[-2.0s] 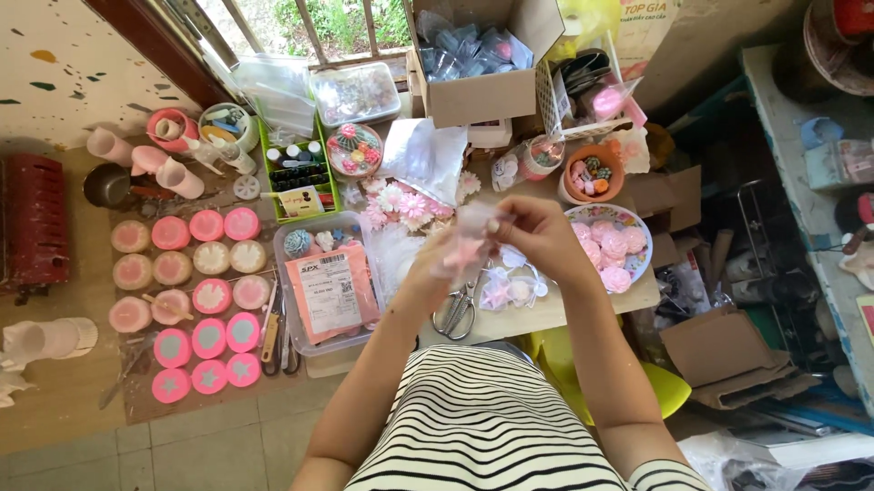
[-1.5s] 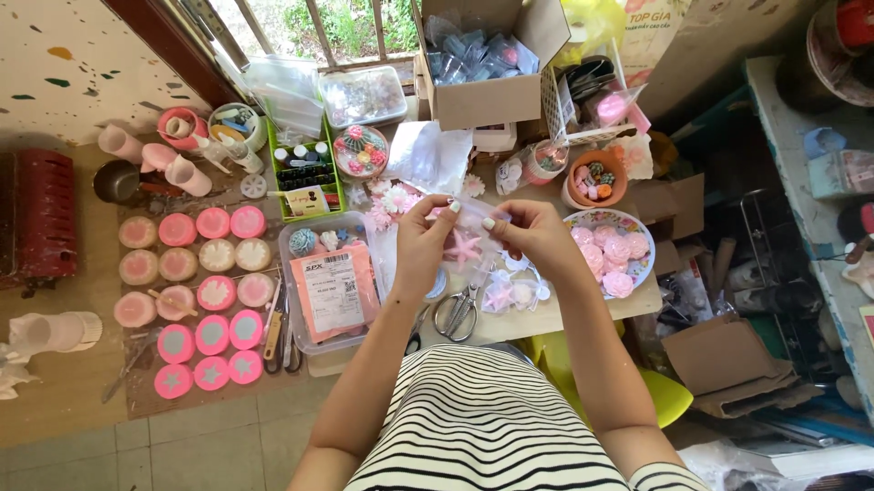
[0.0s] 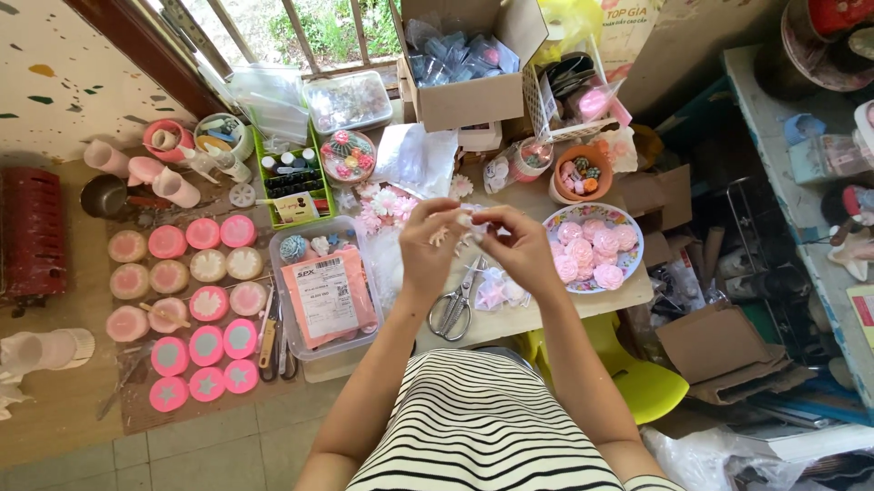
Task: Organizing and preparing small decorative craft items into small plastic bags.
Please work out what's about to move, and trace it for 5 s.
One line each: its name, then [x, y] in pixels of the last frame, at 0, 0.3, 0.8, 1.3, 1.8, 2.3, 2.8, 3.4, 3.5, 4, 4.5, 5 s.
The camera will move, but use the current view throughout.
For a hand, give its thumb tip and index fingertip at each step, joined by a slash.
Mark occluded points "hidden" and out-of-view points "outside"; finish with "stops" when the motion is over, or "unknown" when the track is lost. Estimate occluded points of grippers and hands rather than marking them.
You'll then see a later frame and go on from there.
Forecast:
sheer drawstring pouch with pink starfish: [464, 235] [481, 241] [477, 258] [470, 255] [471, 258] [474, 248] [472, 246] [469, 242] [468, 244] [468, 255] [462, 244] [451, 245]
left hand: [456, 221]/[460, 211] [488, 232]/[494, 209] [478, 243]/[468, 212] [468, 235]/[453, 217] [464, 226]/[469, 227] [467, 227]/[469, 224] [463, 220]/[467, 221] [458, 220]/[457, 219] [457, 223]/[457, 221] [456, 225]/[461, 226] [440, 220]/[446, 221] [417, 218]/[423, 220]
right hand: [475, 236]/[475, 221] [486, 234]/[482, 223] [492, 216]/[489, 212] [479, 236]/[475, 230] [480, 233]/[478, 229] [485, 214]/[498, 201] [482, 226]/[475, 207] [479, 224]/[472, 211] [477, 224]/[475, 214] [480, 244]/[475, 230] [506, 218]/[505, 216] [503, 221]/[506, 224]

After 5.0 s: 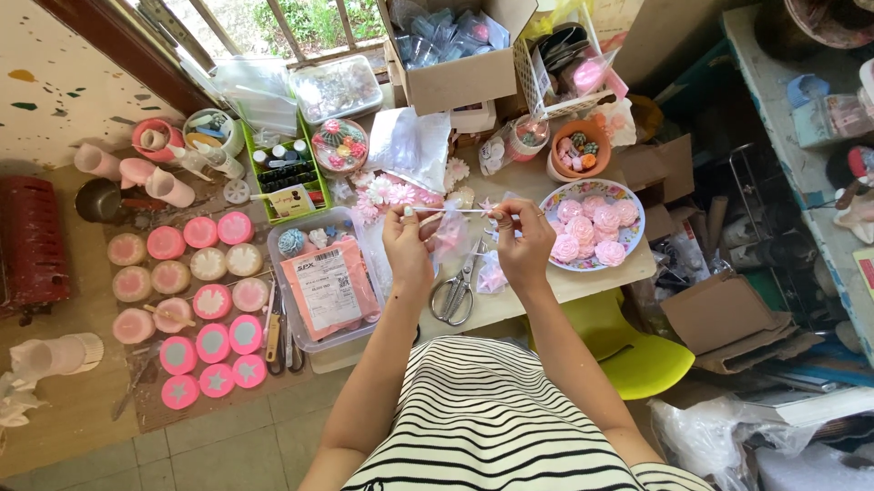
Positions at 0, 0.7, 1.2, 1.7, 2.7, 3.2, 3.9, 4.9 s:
sheer drawstring pouch with pink starfish: [445, 233] [447, 219] [456, 234] [464, 266] [445, 283] stops
left hand: [411, 207]/[416, 209] [393, 200]/[399, 201] [455, 224]/[464, 203] [472, 233]/[474, 233] [445, 241]/[447, 244] stops
right hand: [497, 206]/[501, 209] [498, 212]/[503, 210] [472, 229]/[472, 221] [513, 238]/[514, 235] [508, 238]/[510, 227] [512, 235]/[507, 224] [505, 233]/[506, 231] [505, 232]/[506, 230]

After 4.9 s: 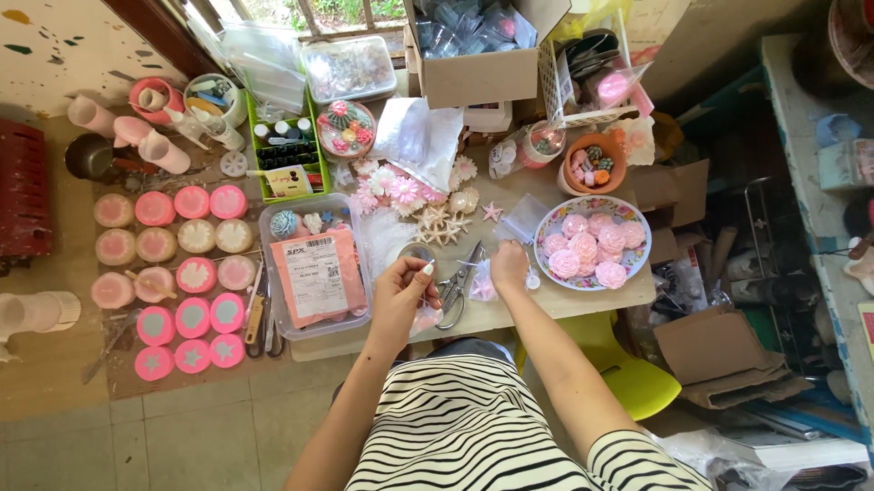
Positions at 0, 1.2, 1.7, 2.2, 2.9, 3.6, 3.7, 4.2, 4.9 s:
sheer drawstring pouch with pink starfish: [425, 315] [423, 326] [432, 330] [427, 327] [420, 325] [434, 301] [438, 316] [446, 279] [431, 254]
small round tag: hidden [467, 264] [457, 268] [455, 265] [456, 262] [416, 244] hidden hidden hidden
left hand: [428, 267]/[431, 272] [421, 264]/[427, 262] [445, 275]/[448, 269] [448, 279]/[446, 263] [435, 266]/[439, 258] [394, 223]/[417, 204] [394, 217]/[417, 198] [421, 247]/[416, 235] [438, 217]/[444, 213]
right hand: [501, 249]/[502, 247] [485, 269]/[486, 262] [471, 277]/[471, 259] [467, 272]/[463, 255] [490, 258]/[478, 250] [434, 312]/[428, 280] [442, 303]/[434, 286] [449, 274]/[452, 261] [436, 262]/[433, 253]

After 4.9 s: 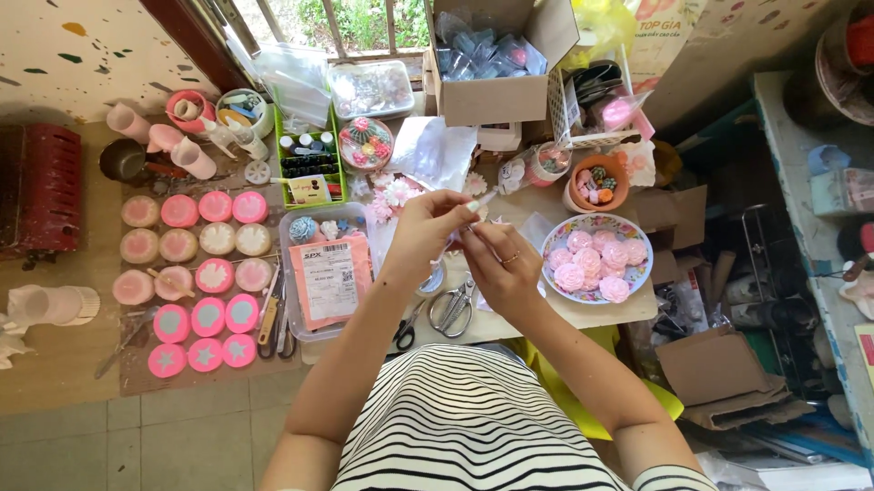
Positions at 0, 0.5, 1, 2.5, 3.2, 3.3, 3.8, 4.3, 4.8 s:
sheer drawstring pouch with pink starfish: [460, 239] [462, 254] [458, 280] [464, 275] [462, 284] [463, 284] [471, 285] [475, 269] [483, 276]
small round tag: hidden hidden [474, 255] [476, 256] [477, 256] [478, 256] [484, 254] [482, 249] [488, 245]
left hand: [466, 207]/[471, 205] [454, 194]/[460, 198] [477, 229]/[481, 224] [477, 238]/[482, 228] [480, 236]/[484, 232] [481, 235]/[485, 232] [482, 233]/[487, 230] [477, 218]/[478, 226] [480, 233]/[486, 216]
right hand: [467, 244]/[467, 232] [534, 240]/[537, 225] [508, 241]/[513, 223] [501, 244]/[498, 225] [494, 245]/[498, 228] [493, 241]/[498, 229] [500, 227]/[501, 224] [496, 215]/[497, 212] [527, 189]/[528, 193]

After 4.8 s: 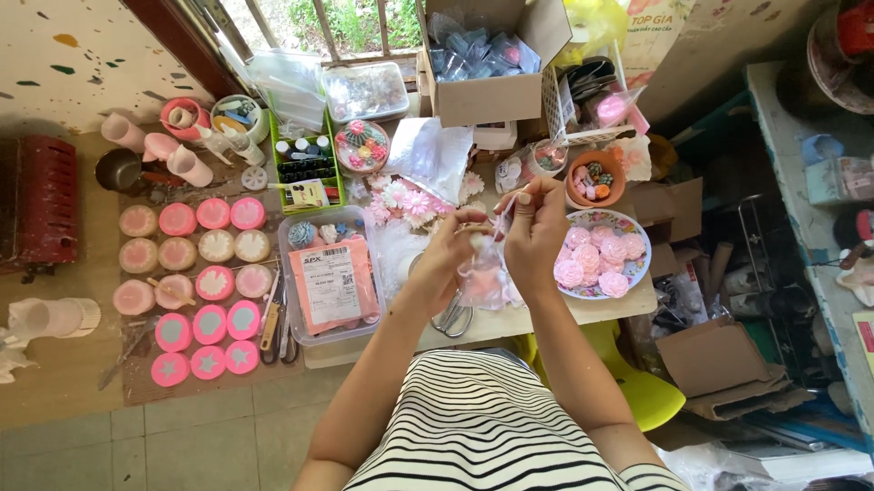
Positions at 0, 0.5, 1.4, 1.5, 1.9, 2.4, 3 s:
sheer drawstring pouch with pink starfish: [481, 280] [482, 260] [472, 257] [472, 254] [483, 255] stops
left hand: [476, 237]/[482, 219] [482, 250]/[482, 234] [460, 237]/[471, 235] [463, 237]/[469, 238] [472, 234]/[463, 245] [467, 232]/[460, 241] [474, 241]/[471, 227]
right hand: [522, 192]/[523, 195] [522, 187]/[525, 190] [501, 206]/[506, 206] [500, 207]/[505, 207] [513, 212]/[516, 215] [514, 232]/[512, 217] [513, 221]/[510, 220]

